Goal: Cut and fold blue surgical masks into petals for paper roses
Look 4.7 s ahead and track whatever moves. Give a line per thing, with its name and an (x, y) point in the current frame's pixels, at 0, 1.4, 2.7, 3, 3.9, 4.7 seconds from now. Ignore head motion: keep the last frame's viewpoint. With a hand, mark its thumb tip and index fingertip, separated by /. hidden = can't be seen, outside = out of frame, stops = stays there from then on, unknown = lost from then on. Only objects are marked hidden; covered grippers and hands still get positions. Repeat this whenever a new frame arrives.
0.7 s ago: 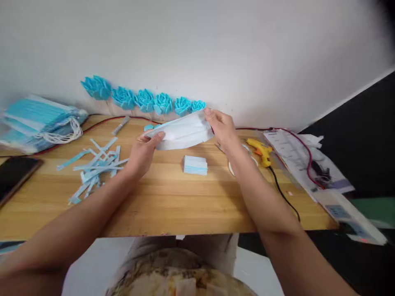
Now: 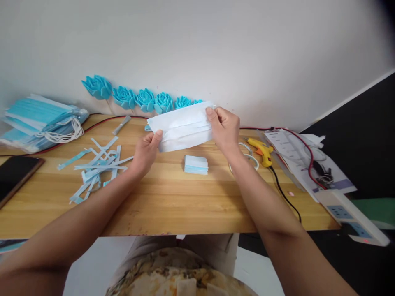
pale blue-white surgical mask sheet: (183, 127) (185, 124) (185, 122) (182, 126) (180, 129) (177, 133)
left hand: (164, 130)/(160, 147) (165, 131)/(163, 146) (151, 119)/(162, 135) (167, 134)/(163, 149) (158, 126)/(163, 130) (159, 129)/(162, 136)
right hand: (207, 106)/(220, 125) (215, 105)/(221, 122) (216, 104)/(223, 123) (208, 109)/(216, 127) (209, 108)/(218, 126) (198, 116)/(207, 132)

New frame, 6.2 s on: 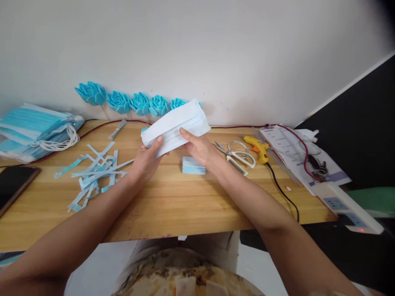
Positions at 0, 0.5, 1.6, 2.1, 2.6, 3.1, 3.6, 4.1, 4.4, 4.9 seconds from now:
pale blue-white surgical mask sheet: (176, 128) (174, 131) (173, 128) (173, 136) (175, 130) (169, 134) (165, 136) (166, 137) (164, 138) (163, 136)
left hand: (164, 136)/(162, 134) (161, 134)/(161, 132) (147, 127)/(153, 124) (156, 131)/(157, 134) (143, 120)/(160, 122) (163, 137)/(164, 127) (158, 136)/(155, 126) (152, 134)/(149, 132) (149, 131)/(146, 129) (147, 127)/(144, 130)
right hand: (180, 128)/(176, 124) (182, 126)/(181, 119) (197, 116)/(196, 116) (193, 117)/(200, 130) (203, 110)/(212, 127) (191, 121)/(199, 135) (185, 127)/(195, 141) (185, 129)/(189, 142) (185, 135)/(182, 140) (187, 133)/(183, 138)

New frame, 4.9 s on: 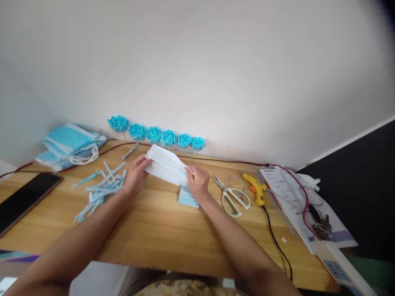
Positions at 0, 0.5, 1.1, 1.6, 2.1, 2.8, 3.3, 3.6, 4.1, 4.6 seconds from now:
pale blue-white surgical mask sheet: (167, 165) (172, 159) (171, 162) (170, 156) (154, 158) (159, 160) (156, 161) (169, 181) (169, 179) (169, 194)
left hand: (155, 157)/(152, 158) (161, 165)/(162, 153) (154, 158)/(153, 155) (144, 151)/(157, 151) (155, 156)/(158, 146) (159, 161)/(162, 150) (159, 159)/(161, 153) (172, 178)/(174, 170) (164, 165)/(165, 169) unknown
right hand: (187, 167)/(185, 169) (194, 157)/(193, 164) (192, 166)/(193, 172) (196, 161)/(194, 169) (178, 166)/(179, 175) (182, 170)/(181, 172) (191, 169)/(188, 171) (180, 166)/(176, 160) (183, 168)/(184, 170) (181, 177)/(182, 168)

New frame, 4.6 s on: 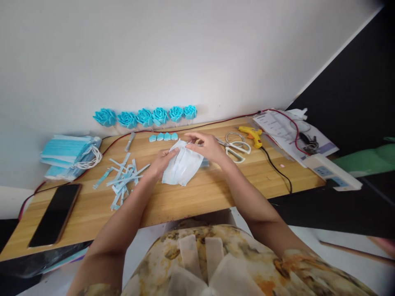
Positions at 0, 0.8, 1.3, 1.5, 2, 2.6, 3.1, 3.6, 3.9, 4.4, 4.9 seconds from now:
pale blue-white surgical mask sheet: (181, 164) (179, 144) (180, 143) (180, 145) (183, 147) (184, 148) (185, 150) (184, 160) (188, 143) (186, 143) (182, 147)
right hand: (187, 146)/(185, 139) (198, 131)/(198, 139) (206, 126)/(200, 138) (205, 126)/(203, 139) (201, 129)/(210, 142) (204, 127)/(210, 141) (207, 125)/(207, 138) (182, 149)/(194, 155) (195, 133)/(204, 144) (198, 131)/(206, 143) (194, 134)/(195, 142)

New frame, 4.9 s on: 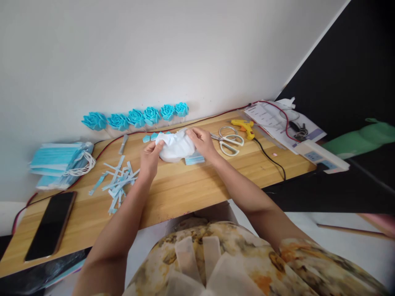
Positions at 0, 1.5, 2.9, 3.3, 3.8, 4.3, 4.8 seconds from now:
left hand: (164, 141)/(164, 147) (153, 136)/(170, 136) (167, 142)/(168, 147) (160, 141)/(164, 142) (160, 140)/(162, 140) (158, 141)/(166, 146) (154, 137)/(160, 140)
right hand: (187, 130)/(188, 139) (188, 127)/(194, 139) (188, 128)/(194, 141) (189, 128)/(195, 140) (180, 136)/(181, 142) (183, 134)/(189, 145) (185, 131)/(191, 142)

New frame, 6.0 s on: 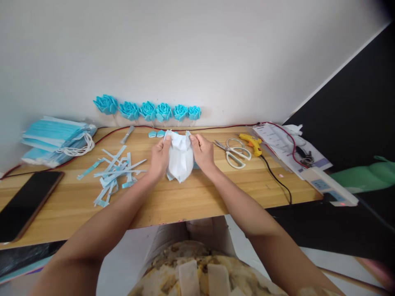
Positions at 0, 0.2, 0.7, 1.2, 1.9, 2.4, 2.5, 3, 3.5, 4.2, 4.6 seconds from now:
pale blue-white surgical mask sheet: (180, 155) (181, 151) (182, 152) (177, 147) (187, 144) (181, 139) (182, 139) (182, 139) (180, 137) (180, 137) (188, 146)
left hand: (172, 135)/(177, 142) (172, 135)/(175, 143) (170, 134)/(173, 143) (162, 131)/(166, 140) (174, 135)/(181, 139) (175, 138)/(175, 138) (177, 139)/(177, 140) (176, 137)/(174, 138) (172, 136)/(171, 137) (171, 134)/(170, 136) (180, 142)/(178, 145)
right hand: (192, 135)/(196, 146) (195, 134)/(196, 145) (203, 129)/(196, 137) (190, 135)/(196, 147) (206, 127)/(205, 140) (196, 131)/(201, 146) (196, 133)/(200, 147) (197, 131)/(201, 146) (200, 130)/(203, 145) (196, 132)/(201, 146) (197, 133)/(198, 132)

